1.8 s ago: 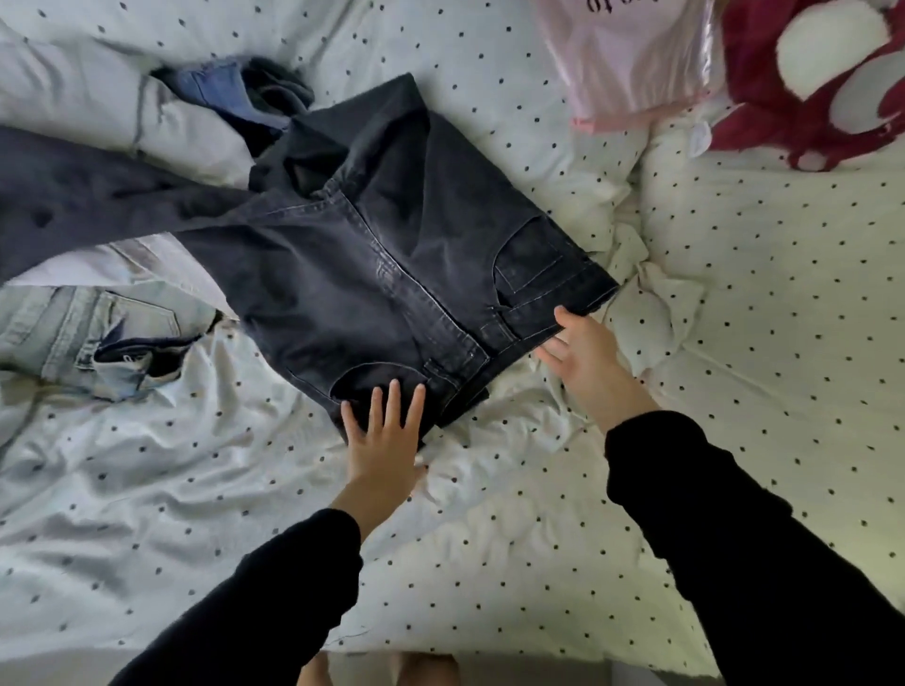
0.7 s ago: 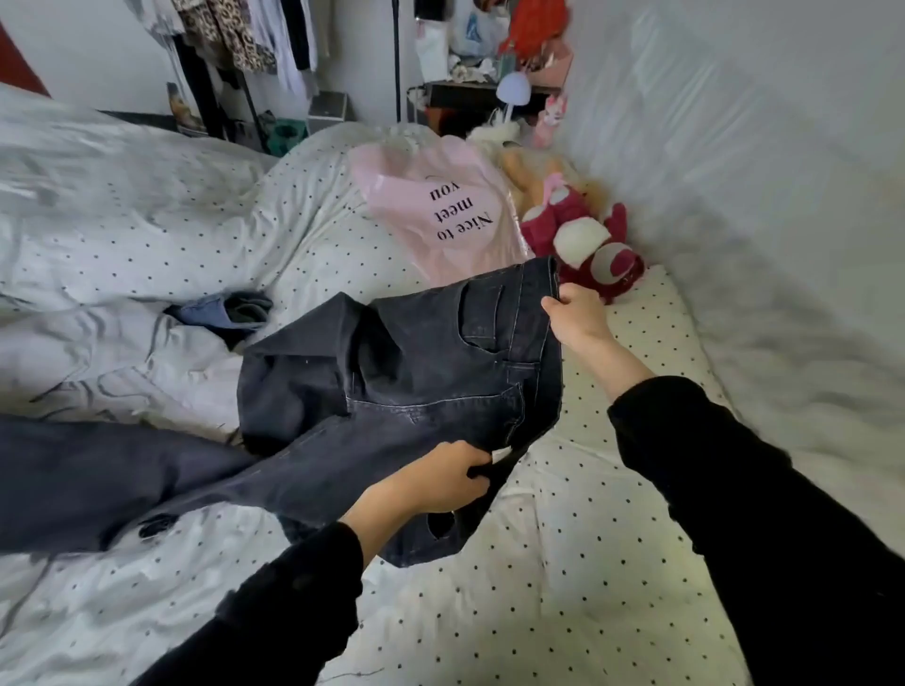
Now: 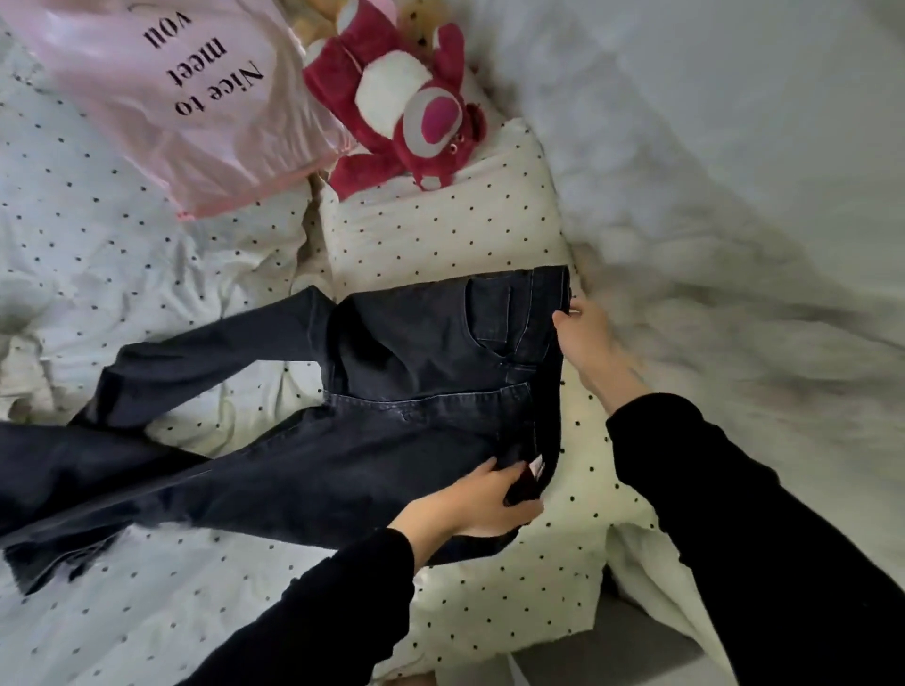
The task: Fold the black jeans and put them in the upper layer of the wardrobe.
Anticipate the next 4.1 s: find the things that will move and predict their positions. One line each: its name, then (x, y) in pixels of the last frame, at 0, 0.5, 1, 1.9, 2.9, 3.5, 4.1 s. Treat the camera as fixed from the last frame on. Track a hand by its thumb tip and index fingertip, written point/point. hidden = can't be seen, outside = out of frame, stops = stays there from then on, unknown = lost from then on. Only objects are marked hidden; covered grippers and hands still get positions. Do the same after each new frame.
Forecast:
black jeans: (353, 417) (325, 430) (335, 443) (281, 474) (242, 440) (243, 373) (93, 409)
left hand: (537, 502)/(526, 475) (392, 446)/(424, 442) (203, 364)/(206, 328) (160, 388)/(183, 350) outside outside outside
right hand: (554, 317)/(550, 312) (486, 383)/(496, 362) (287, 318)/(313, 286) (260, 351)/(295, 350) (215, 312)/(235, 287) (114, 417)/(117, 375) (13, 467)/(32, 418)

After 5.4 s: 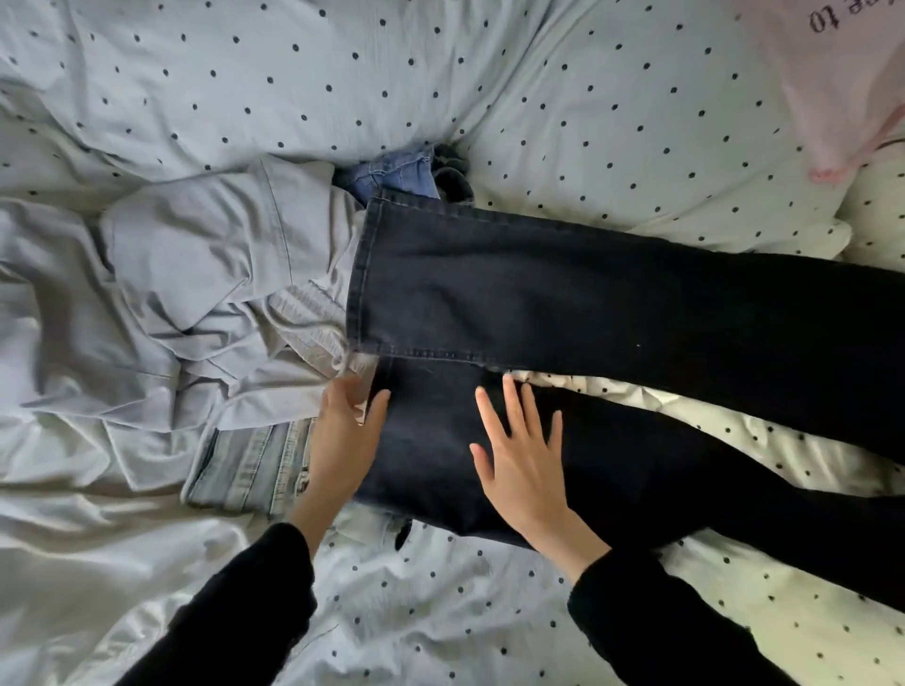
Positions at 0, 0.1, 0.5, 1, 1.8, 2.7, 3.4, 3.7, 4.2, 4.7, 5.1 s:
black jeans: (651, 332) (649, 343) (671, 352) (694, 371) (686, 362) (726, 381) (670, 454) (651, 451) (719, 455) (814, 456) (873, 465)
left hand: (384, 394)/(362, 387) (397, 413)/(367, 396) (334, 387)/(323, 407) (342, 468)/(317, 460) (394, 331)/(371, 313) (343, 358)/(336, 360) (288, 435)/(284, 433) (309, 455)/(287, 419) (541, 561)/(539, 510) (762, 593)/(775, 537) (729, 571)/(729, 547)
right hand: (476, 449)/(485, 390) (468, 478)/(480, 419) (453, 493)/(459, 436) (493, 574)/(496, 528) (525, 438)/(532, 391) (615, 403)/(614, 388) (492, 489)/(505, 431) (482, 503)/(487, 450) (646, 549)/(647, 492) outside outside

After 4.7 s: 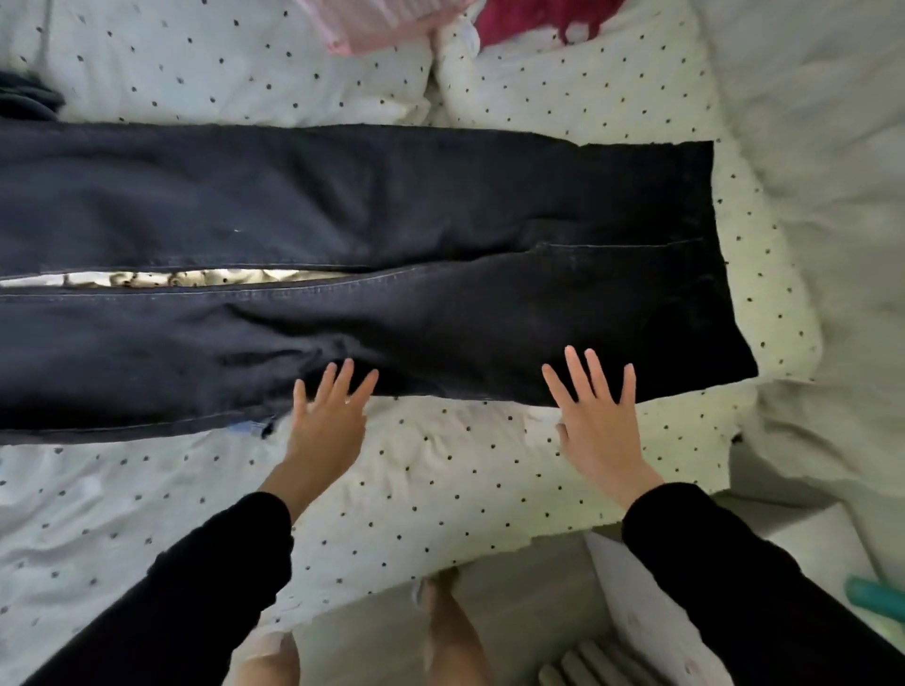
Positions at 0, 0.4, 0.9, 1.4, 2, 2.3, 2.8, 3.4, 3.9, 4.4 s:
black jeans: (382, 283) (427, 278) (438, 279) (426, 247) (438, 200) (443, 200) (442, 202) (345, 200) (238, 196) (161, 166)
left hand: (366, 410)/(371, 361) (348, 403)/(348, 384) (356, 383)/(353, 379) (347, 361)/(345, 333) (311, 136)/(322, 134) (326, 135)/(335, 131) (325, 147)/(321, 134) (130, 237)/(123, 212) outside outside
right hand: (573, 447)/(560, 379) (623, 406)/(604, 358) (653, 404)/(636, 363) (705, 355)/(696, 340) (655, 166)/(655, 144) (618, 158)/(620, 151) (573, 154)/(592, 133) (347, 234)/(368, 231) (98, 277)/(140, 267) (32, 191)/(81, 181)

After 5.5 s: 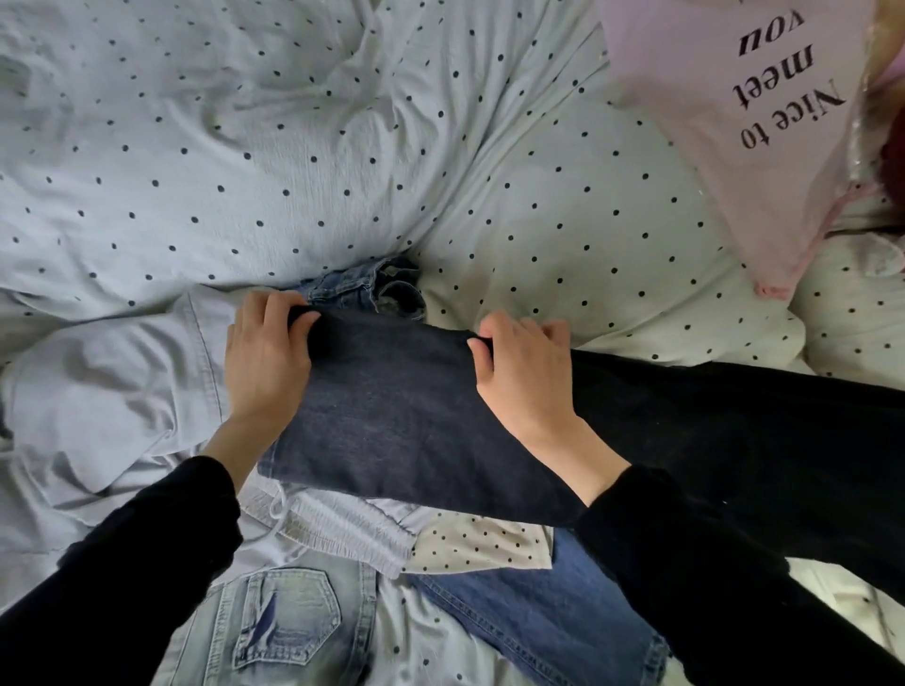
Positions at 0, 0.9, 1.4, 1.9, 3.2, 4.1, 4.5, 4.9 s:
black jeans: (601, 424) (580, 429) (594, 433) (572, 433) (709, 456) (777, 511) outside outside
left hand: (308, 311)/(298, 302) (292, 328)/(297, 338) (312, 365)/(302, 364) (290, 383)/(273, 386) (469, 440)/(435, 381) (505, 541)/(467, 488) outside outside
right hand: (480, 334)/(491, 339) (560, 342)/(611, 357) (469, 432)/(497, 383) (418, 488)/(433, 428) (525, 434)/(534, 381) (544, 511)/(550, 448) outside/(503, 652) outside

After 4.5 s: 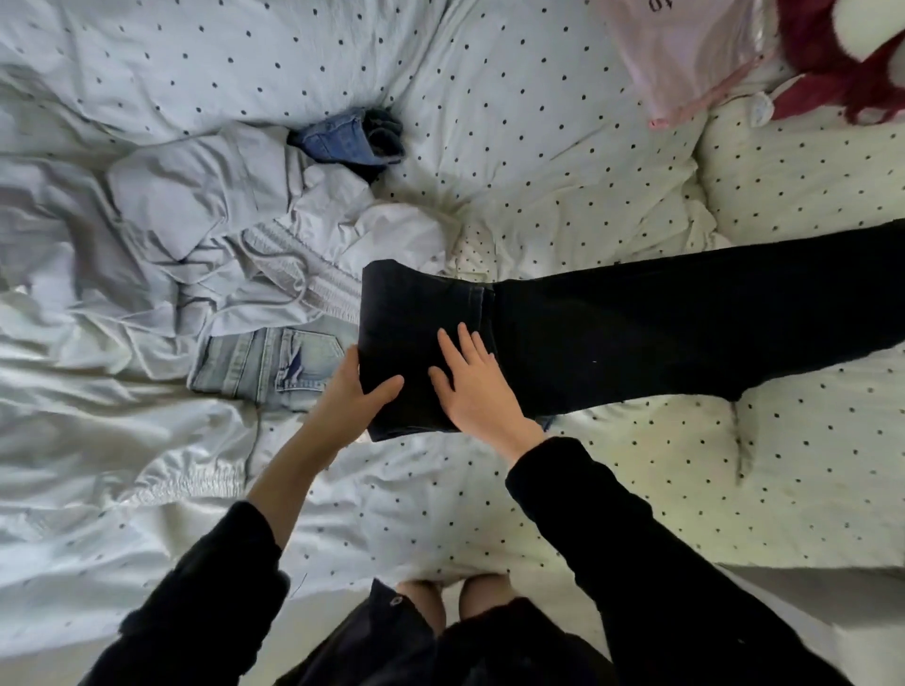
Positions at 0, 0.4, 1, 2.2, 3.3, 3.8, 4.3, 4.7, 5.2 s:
black jeans: (622, 332) (580, 371) (683, 353) (657, 352) (694, 341) (751, 329) (723, 324) (731, 314) (757, 325)
left hand: (402, 371)/(386, 346) (372, 424)/(358, 397) (567, 385)/(535, 346) (518, 457)/(515, 403) (543, 354)/(516, 340) (642, 358)/(639, 339) (624, 347)/(591, 342) (694, 314)/(653, 299) (722, 334)/(729, 318)
right hand: (433, 365)/(443, 325) (407, 434)/(411, 395) (593, 347)/(564, 354) (580, 369)/(577, 349) (566, 381)/(545, 352) (695, 342)/(687, 316) (652, 366)/(638, 332) (712, 345)/(687, 335) (800, 322)/(783, 301)

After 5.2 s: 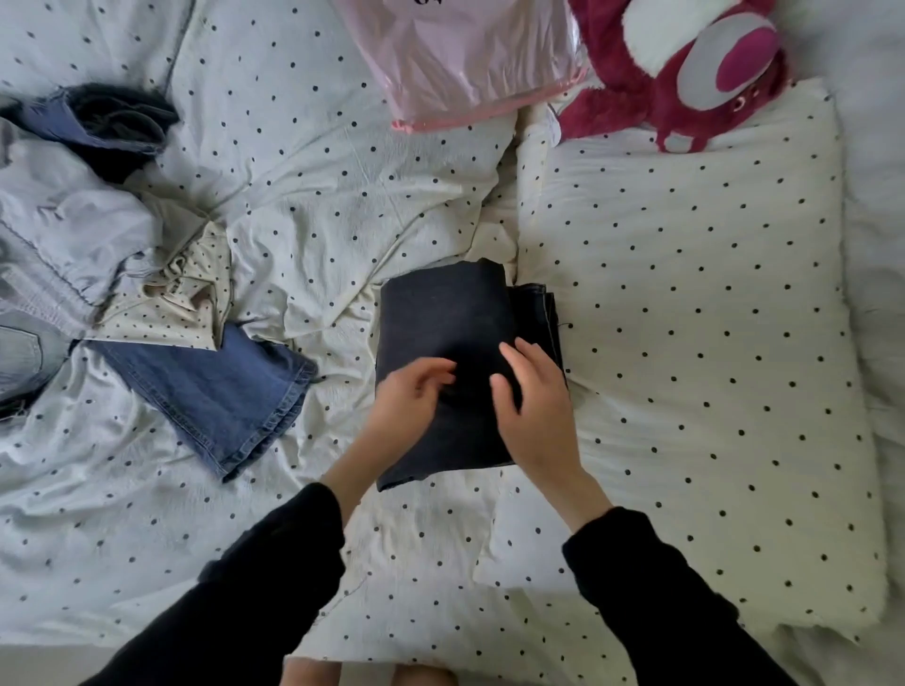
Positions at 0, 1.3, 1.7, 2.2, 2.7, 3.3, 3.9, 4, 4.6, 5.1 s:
black jeans: (467, 371) (479, 367) (478, 372) (383, 408) (404, 393) (357, 357) hidden hidden hidden hidden
left hand: (428, 377)/(449, 360) (381, 346)/(445, 349) (393, 337)/(459, 336) (314, 458)/(356, 399) (326, 426)/(382, 400) (266, 414)/(324, 375) unknown
right hand: (495, 371)/(504, 344) (434, 471)/(475, 390) (436, 453)/(475, 383) (342, 521)/(402, 423) (390, 480)/(413, 407) (403, 455)/(380, 383) unknown

